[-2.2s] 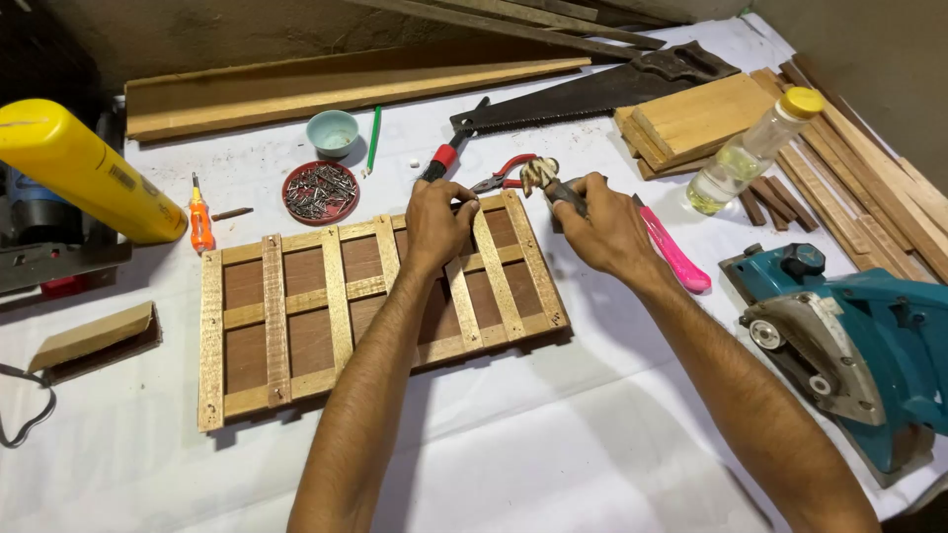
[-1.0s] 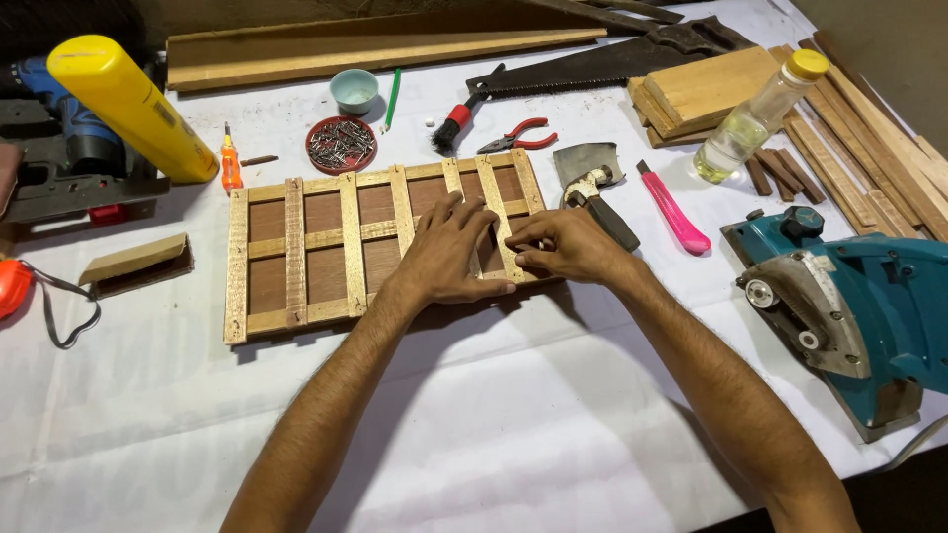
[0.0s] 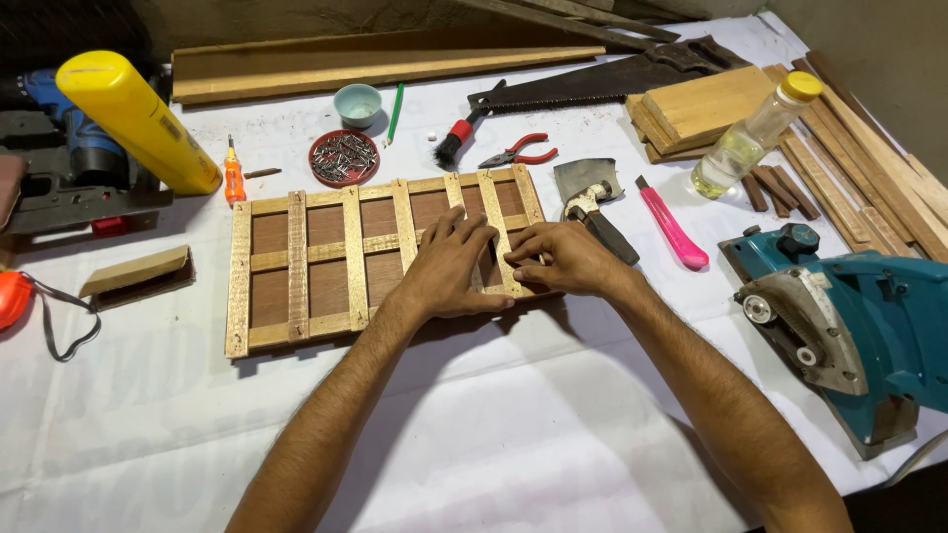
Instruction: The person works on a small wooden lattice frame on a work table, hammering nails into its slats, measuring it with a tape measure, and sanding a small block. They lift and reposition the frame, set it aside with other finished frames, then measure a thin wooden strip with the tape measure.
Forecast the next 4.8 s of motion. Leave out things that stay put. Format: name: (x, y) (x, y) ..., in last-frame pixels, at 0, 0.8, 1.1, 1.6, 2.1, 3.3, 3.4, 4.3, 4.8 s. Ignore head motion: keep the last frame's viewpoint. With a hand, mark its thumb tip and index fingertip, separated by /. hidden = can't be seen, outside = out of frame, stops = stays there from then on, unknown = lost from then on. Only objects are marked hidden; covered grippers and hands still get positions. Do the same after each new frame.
claw hammer with black handle: (600, 224) (600, 224) (600, 224) (600, 224) (600, 224) (600, 224) (600, 224) (600, 170) (589, 156)
small metal nail: hidden hidden hidden hidden hidden (563, 129) (560, 138) (498, 169) (512, 229)
left hand: (508, 307)/(490, 231) (477, 252)/(463, 211) (332, 166)/(327, 155) (324, 153)/(323, 141) (321, 120)/(315, 116) (552, 143)/(553, 129) (551, 149)/(554, 137) (496, 166)/(494, 170) (510, 232)/(507, 231)
right hand: (517, 277)/(513, 261) (495, 229)/(502, 225) (399, 163)/(403, 161) (347, 152)/(346, 142) (345, 124)/(351, 121) (634, 83)/(632, 90) (660, 77)/(656, 89) (593, 183)/(616, 175) (584, 176)/(601, 188)

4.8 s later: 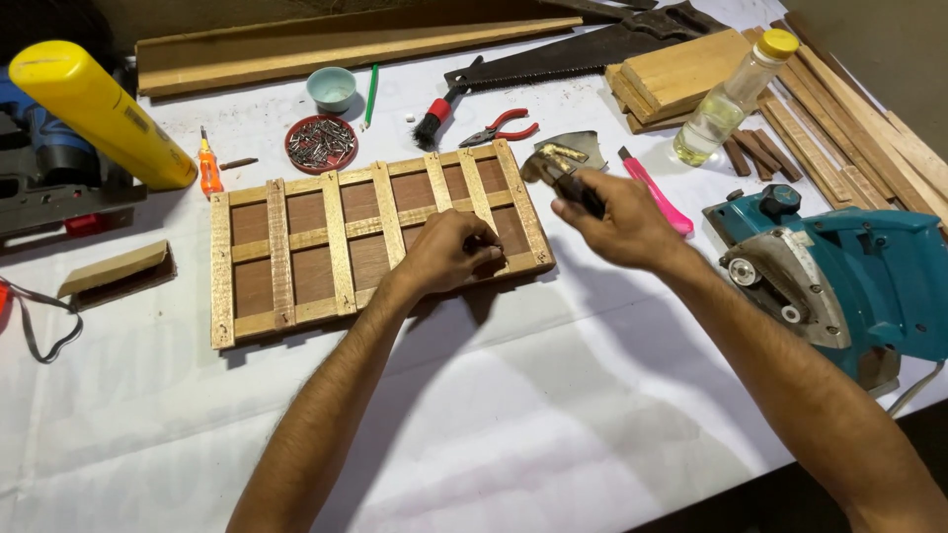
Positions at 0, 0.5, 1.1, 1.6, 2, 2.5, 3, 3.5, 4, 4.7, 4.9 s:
claw hammer with black handle: (566, 181) (557, 228) (552, 238) (551, 228) (545, 240) (549, 224) (546, 236) (534, 252) (607, 228) (609, 242) (609, 242)
left hand: (498, 253)/(495, 252) (503, 262)/(498, 259) (505, 268)/(498, 260) (505, 285)/(494, 256) (505, 279)/(488, 242) (511, 282)/(492, 239) (512, 281)/(494, 242) (504, 281)/(489, 247) (498, 280)/(487, 242) (491, 237)/(468, 215) (454, 215)/(431, 195)
right hand: (560, 205)/(576, 213) (552, 249)/(554, 245) (551, 261)/(554, 264) (547, 248)/(548, 242) (538, 258)/(541, 243) (544, 244)/(544, 223) (539, 254)/(540, 251) (535, 269)/(539, 274) (611, 253)/(627, 239) (558, 190)/(565, 186) (510, 168)/(519, 166)

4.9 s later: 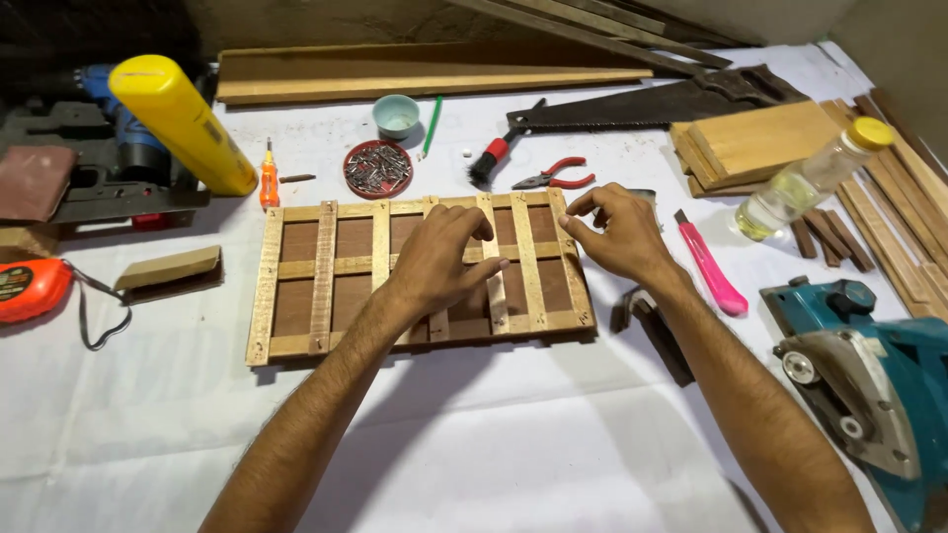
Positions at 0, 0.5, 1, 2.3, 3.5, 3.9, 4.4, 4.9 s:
orange tape measure: (27, 290) (27, 290) (0, 290) (296, 170) (423, 228) (418, 235) (423, 247) (505, 252)
small brown sanding block: (169, 274) (169, 274) (131, 281) (192, 299) stops
left hand: (506, 267)/(484, 244) (299, 229)/(273, 215) outside (222, 163)/(243, 168) (281, 227)/(283, 229) (278, 233)/(281, 235) (282, 251)/(284, 249) (287, 252)/(286, 251)
right hand: (565, 223)/(574, 220) (371, 203)/(381, 198) (63, 275)/(74, 246) (182, 171)/(213, 112) (390, 226)/(403, 224) (387, 234)/(398, 234) (388, 265)/(406, 243) (486, 266)/(487, 240)

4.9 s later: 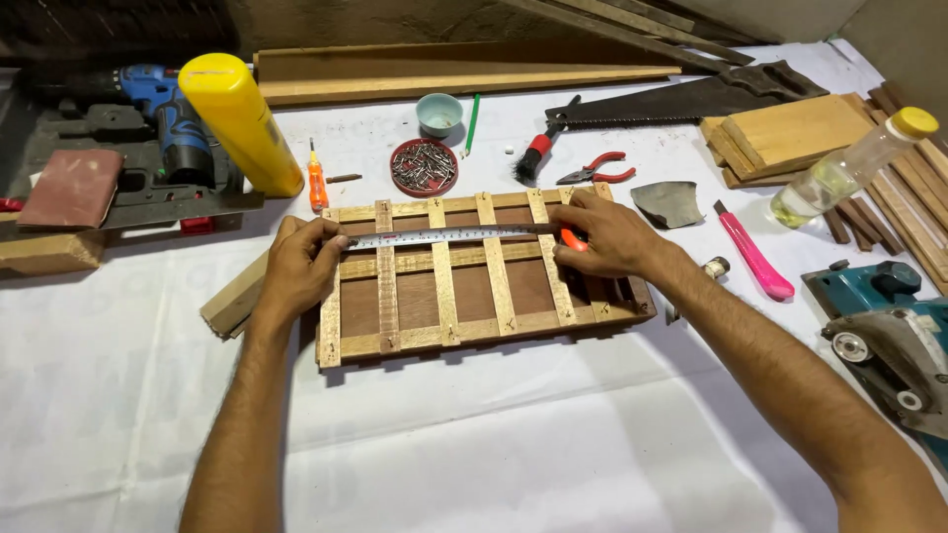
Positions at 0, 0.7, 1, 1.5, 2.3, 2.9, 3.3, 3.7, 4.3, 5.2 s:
orange tape measure: (572, 238) (569, 242) (600, 223) (667, 267) (694, 277) (673, 233) (445, 210) (222, 270) (107, 291) (111, 292)
left hand: (345, 238)/(343, 238) (346, 238)/(343, 241) (338, 223)/(330, 218) (588, 283)/(572, 278) (581, 290)/(566, 285) (548, 235)/(532, 208) (395, 277)/(372, 223) (216, 300)/(161, 214) (96, 299)/(24, 255) (312, 196)/(273, 150)
right hand: (560, 250)/(555, 224) (559, 249)/(555, 225) (587, 238)/(585, 206) (662, 284)/(644, 261) (680, 291)/(669, 270) (664, 247)/(656, 200) (423, 253)/(438, 197) (158, 277)/(192, 230) (118, 281)/(121, 266) (350, 248)/(358, 233)

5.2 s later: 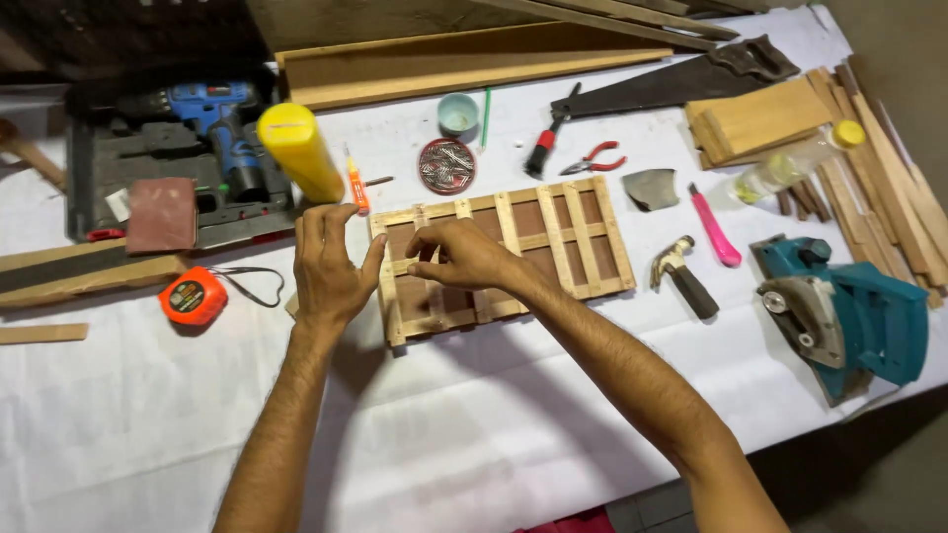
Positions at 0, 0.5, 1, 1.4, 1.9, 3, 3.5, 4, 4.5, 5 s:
sandpaper piece with grey back: (650, 188) (650, 188) (638, 183) (639, 174) (616, 174) (503, 211) (500, 206) (507, 274) (500, 241) (512, 287)
left hand: (383, 238)/(353, 206) (577, 220)/(569, 191) (619, 208)/(614, 184) (635, 199)/(628, 173) (636, 164)/(617, 139) (503, 231)/(493, 219) (522, 230)/(512, 203) (490, 288)/(504, 265) (487, 252)/(495, 233) (501, 301)/(504, 285)
right hand: (412, 273)/(414, 256) (600, 243)/(597, 230) (639, 206)/(652, 183) (668, 183)/(671, 177) (671, 142)/(660, 140) (532, 207)/(519, 209) (536, 227)/(522, 214) (528, 291)/(513, 262) (530, 248)/(508, 231) (539, 298)/(519, 276)

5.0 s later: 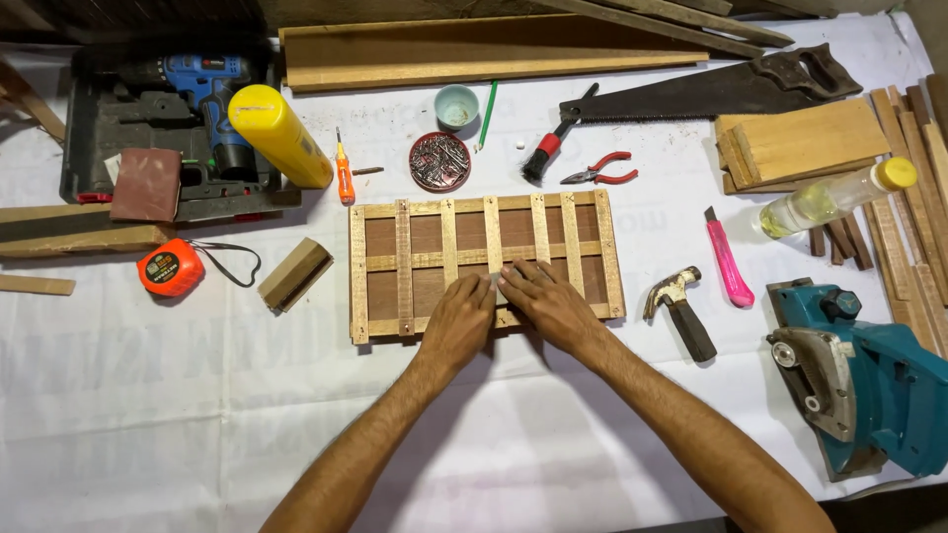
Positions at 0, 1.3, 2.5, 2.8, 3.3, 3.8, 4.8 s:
sandpaper piece with grey back: (499, 287) (507, 267) (574, 233) (662, 217) (712, 153) (716, 152) (694, 174)
left hand: (479, 303)/(485, 286) (483, 295)/(495, 272) (558, 211)/(548, 207) (652, 187)/(650, 200) (693, 143)/(681, 137) (687, 188)/(687, 157) (483, 249)/(475, 229)
right hand: (520, 305)/(499, 279) (528, 289)/(511, 263) (584, 230)/(572, 225) (673, 218)/(648, 218) (715, 165)/(708, 175) (712, 167)/(731, 168) (519, 243)/(527, 216)

